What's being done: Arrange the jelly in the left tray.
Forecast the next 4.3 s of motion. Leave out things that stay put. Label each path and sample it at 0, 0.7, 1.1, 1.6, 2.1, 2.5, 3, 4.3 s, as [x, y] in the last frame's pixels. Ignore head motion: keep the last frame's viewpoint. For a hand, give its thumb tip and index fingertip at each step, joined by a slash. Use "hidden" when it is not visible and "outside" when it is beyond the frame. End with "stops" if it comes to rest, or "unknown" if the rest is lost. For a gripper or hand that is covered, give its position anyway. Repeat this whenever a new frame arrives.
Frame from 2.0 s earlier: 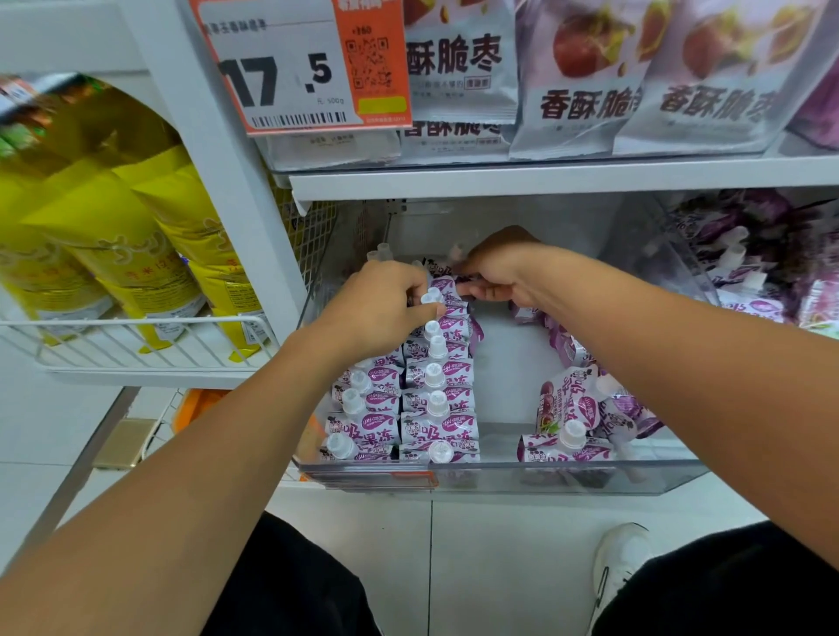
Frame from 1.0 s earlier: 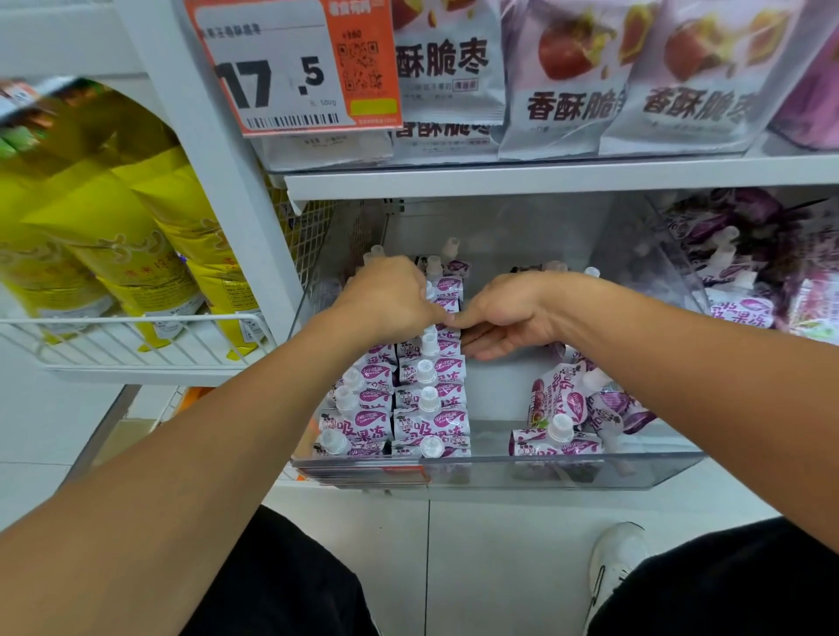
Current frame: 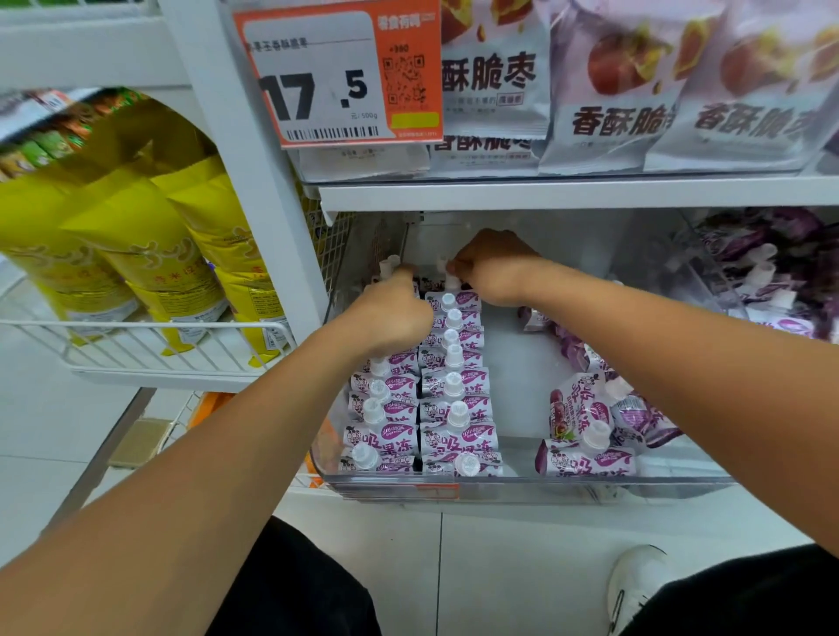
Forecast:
purple and white jelly pouch: [586, 458] [578, 453] [561, 459] [572, 459] [559, 457] stops
purple and white jelly pouch: [579, 407] [579, 407] [579, 407] [554, 384] [570, 423] [550, 434] [547, 437] [537, 435]
purple and white jelly pouch: [634, 418] [634, 418] [634, 418] [634, 418] [634, 418] [634, 418] [634, 418] [521, 406]
left hand: [413, 307]/[417, 266] [504, 417]/[506, 429] [569, 454]/[534, 449] [581, 461]/[550, 460] [519, 415]/[533, 406] [521, 416]/[541, 406] [546, 417]/[533, 435] [596, 478]/[524, 376]
right hand: [440, 255]/[458, 289] [573, 442]/[585, 436] [591, 381]/[582, 356] [546, 364]/[562, 376] [551, 398]/[561, 409] [573, 451]/[566, 435] [603, 356]/[624, 353] [528, 412]/[500, 374]

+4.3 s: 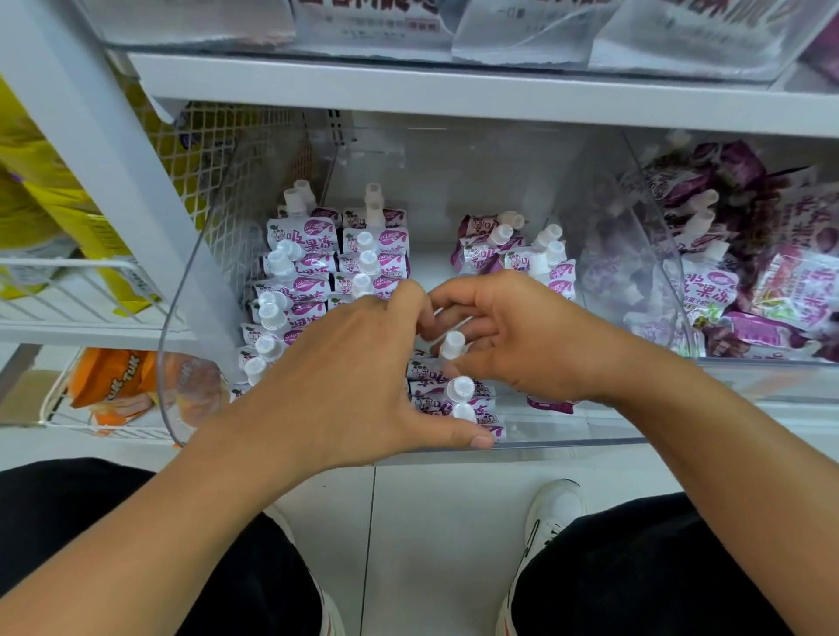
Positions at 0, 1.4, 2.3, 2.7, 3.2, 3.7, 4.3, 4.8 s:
purple and white jelly pouch: [551, 401] [440, 330] [450, 334] stops
purple and white jelly pouch: [551, 278] hidden [535, 311] [449, 257] [455, 298] [456, 296] [451, 300] [448, 299]
purple and white jelly pouch: hidden hidden hidden [528, 362] [528, 362] [542, 351] [443, 249] [462, 275]
left hand: [503, 450]/[440, 332] [476, 331]/[434, 316] [444, 315]/[447, 305] [441, 323]/[438, 321] [443, 292]/[435, 278] [459, 279]/[431, 289] [446, 294]/[420, 308] [458, 294]/[444, 255]
right hand: [445, 371]/[415, 329] [443, 329]/[432, 325] [546, 306]/[528, 281] [498, 256]/[476, 246] [506, 321]/[483, 268] [547, 323]/[537, 314] [497, 235]/[481, 239] [527, 262]/[484, 205]

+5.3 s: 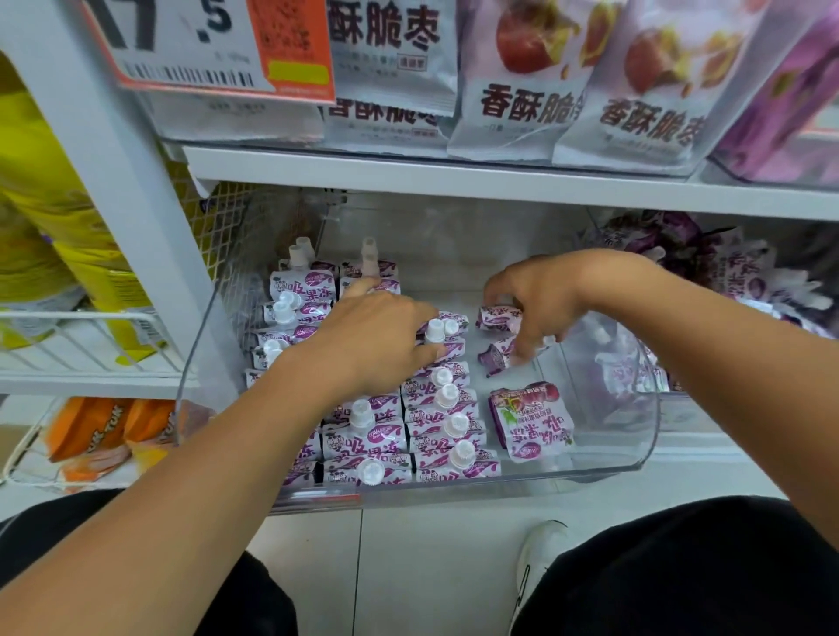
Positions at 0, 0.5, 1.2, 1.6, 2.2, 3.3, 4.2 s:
purple and white jelly pouch: [499, 317] [472, 274] [437, 304] stops
purple and white jelly pouch: [505, 354] [505, 354] [505, 354] [489, 357] [436, 265] [427, 288] [427, 288]
purple and white jelly pouch: [531, 421] [531, 421] [531, 421] [531, 421] [531, 421] [508, 419] [427, 263]
left hand: [449, 341]/[436, 317] [446, 336]/[434, 306] [451, 343]/[417, 302] [448, 348]/[417, 307] [447, 348]/[414, 300] [472, 359]/[432, 294] [449, 358]/[415, 286]
right hand: [508, 355]/[487, 303] [490, 254]/[478, 251] [495, 323]/[471, 281] [499, 357]/[519, 358] [453, 241]/[444, 240] [510, 473]/[525, 420] [455, 255]/[439, 262]

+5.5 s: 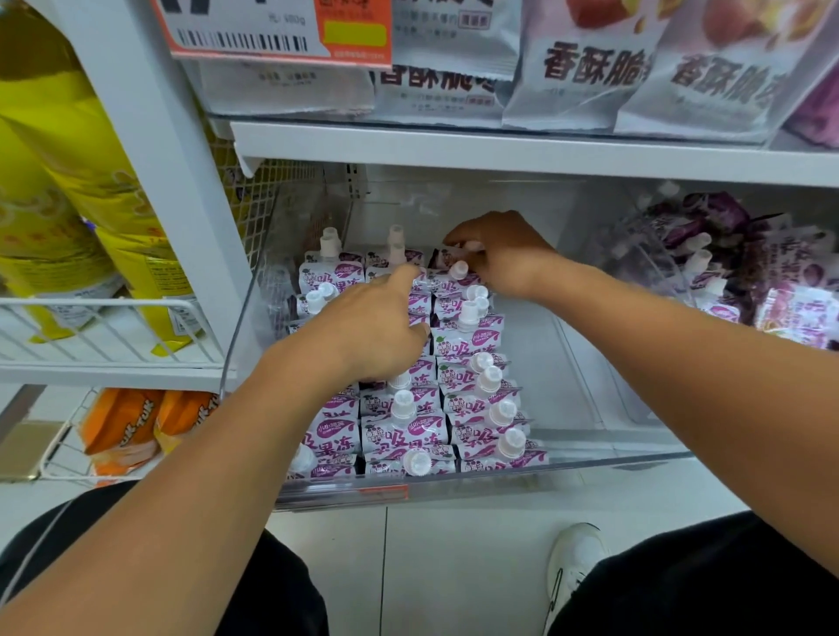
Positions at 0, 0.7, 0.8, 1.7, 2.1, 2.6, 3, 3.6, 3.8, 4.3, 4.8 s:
purple and white jelly pouch: [505, 454] [505, 454] [505, 454] [505, 454] [529, 450] [520, 456] [614, 448] stops
purple and white jelly pouch: [490, 422] [490, 422] [490, 422] [498, 424] [502, 424] [534, 424] [557, 424] [594, 412] stops
purple and white jelly pouch: [480, 392] [480, 392] [480, 392] [463, 402] [495, 394] [471, 406] [562, 397] [568, 387] [592, 389] stops
purple and white jelly pouch: [472, 368] [472, 368] [472, 368] [459, 380] [487, 370] [520, 370] [546, 369] [560, 367] [598, 363] stops
purple and white jelly pouch: [467, 334] [467, 334] [467, 334] [467, 334] [467, 334] [467, 334] [480, 334] [507, 329] [521, 326] [516, 320] [550, 339]
purple and white jelly pouch: [463, 307] [463, 307] [463, 307] [463, 307] [463, 307] [463, 307] [484, 300] [509, 297] [523, 292] [512, 299] [536, 307]
left hand: [430, 320]/[420, 261] [429, 320]/[421, 260] [431, 322]/[423, 261] [441, 395]/[443, 369] [484, 413]/[462, 378] [448, 343]/[444, 334] [465, 326]/[447, 324] [476, 320]/[475, 324] [514, 319]/[501, 321] [521, 346]/[482, 316] [522, 317]/[535, 320]
right hand: [476, 255]/[447, 245] [462, 253]/[462, 263] [469, 250]/[465, 262] [450, 436]/[439, 380] [498, 423]/[480, 375] [466, 454]/[459, 393] [558, 450]/[531, 384] [563, 439]/[555, 389] [544, 402]/[602, 376] [536, 359]/[523, 284] [532, 361]/[545, 311]

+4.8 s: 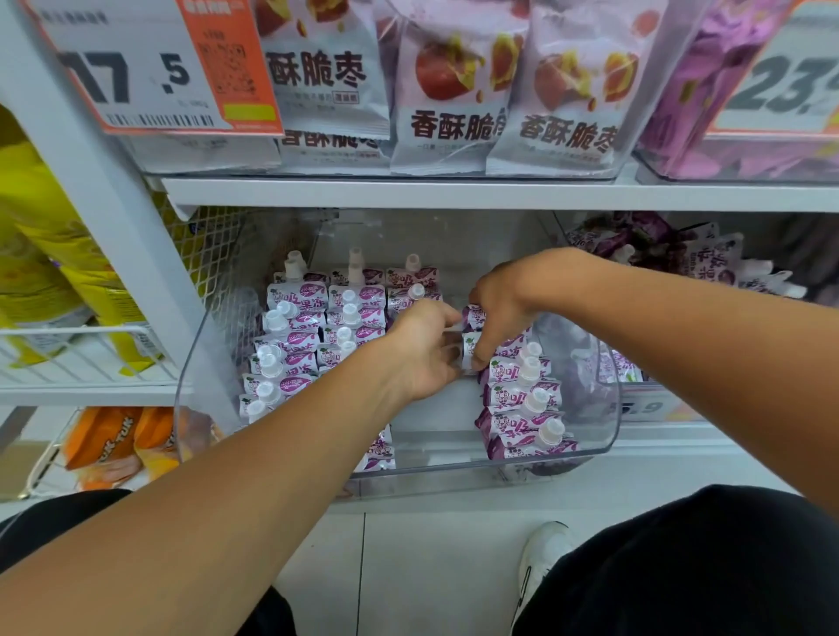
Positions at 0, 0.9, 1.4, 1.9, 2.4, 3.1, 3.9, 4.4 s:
purple and white jelly pouch: [493, 346] [507, 342] [507, 342] [507, 342] [507, 342] [507, 342] [516, 347] [522, 344]
purple and white jelly pouch: [476, 317] [506, 316] stops
purple and white jelly pouch: [414, 298] [414, 298] [444, 298] [479, 292] [496, 294] stops
purple and white jelly pouch: [412, 277] [412, 277] [439, 275] [470, 276] [481, 276] [494, 278] stops
left hand: [458, 328]/[471, 330] [417, 302]/[423, 316] [404, 301]/[416, 309] [473, 286]/[465, 286] [463, 305]/[477, 302] [464, 290]/[494, 332] [464, 290]/[531, 329] [497, 396]/[513, 378]
right hand: [465, 368]/[487, 321] [464, 324]/[457, 280] [450, 303]/[445, 279] [489, 294]/[498, 285] [484, 274]/[483, 266] [499, 320]/[500, 307] [533, 346]/[541, 333] [522, 359]/[516, 338]

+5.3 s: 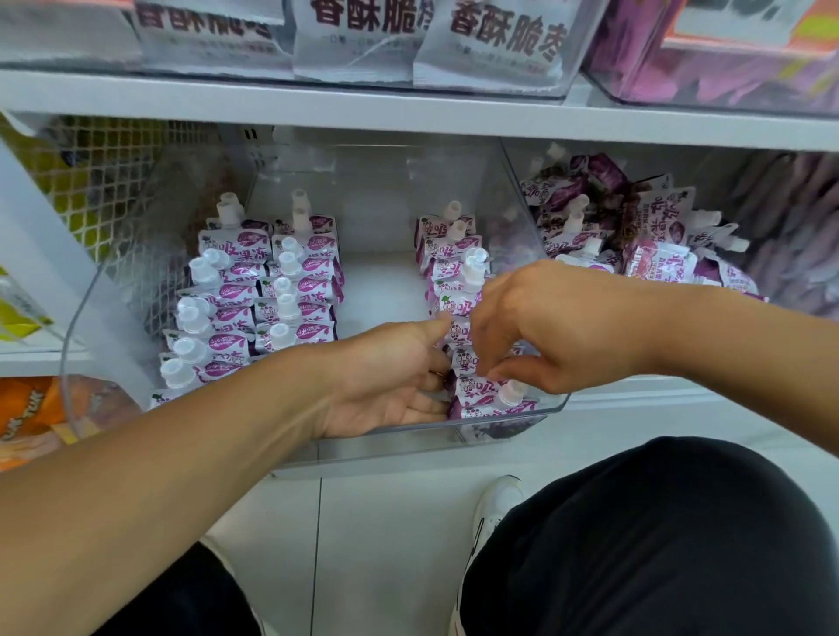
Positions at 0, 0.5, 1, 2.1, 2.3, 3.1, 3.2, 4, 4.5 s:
purple and white jelly pouch: [306, 422] [306, 422] [306, 422] [306, 422] [306, 422] [306, 422] [306, 422] [311, 422] [348, 419]
purple and white jelly pouch: hidden hidden hidden hidden [306, 386] [306, 386] [306, 386] [318, 386] [354, 386]
left hand: [452, 321]/[482, 380] [407, 234]/[462, 261] [413, 209]/[446, 233] [434, 225]/[463, 249] [443, 257]/[444, 263] [227, 408]/[246, 364] [229, 414]/[247, 370] [300, 406]/[296, 379] [319, 407]/[317, 386]
right hand: [493, 375]/[482, 382] [476, 218]/[477, 235] [462, 219]/[478, 225] [467, 211]/[449, 200] [457, 262]/[468, 266] [283, 413]/[243, 362] [294, 424]/[246, 373] [329, 418]/[331, 362] [382, 401]/[348, 366]

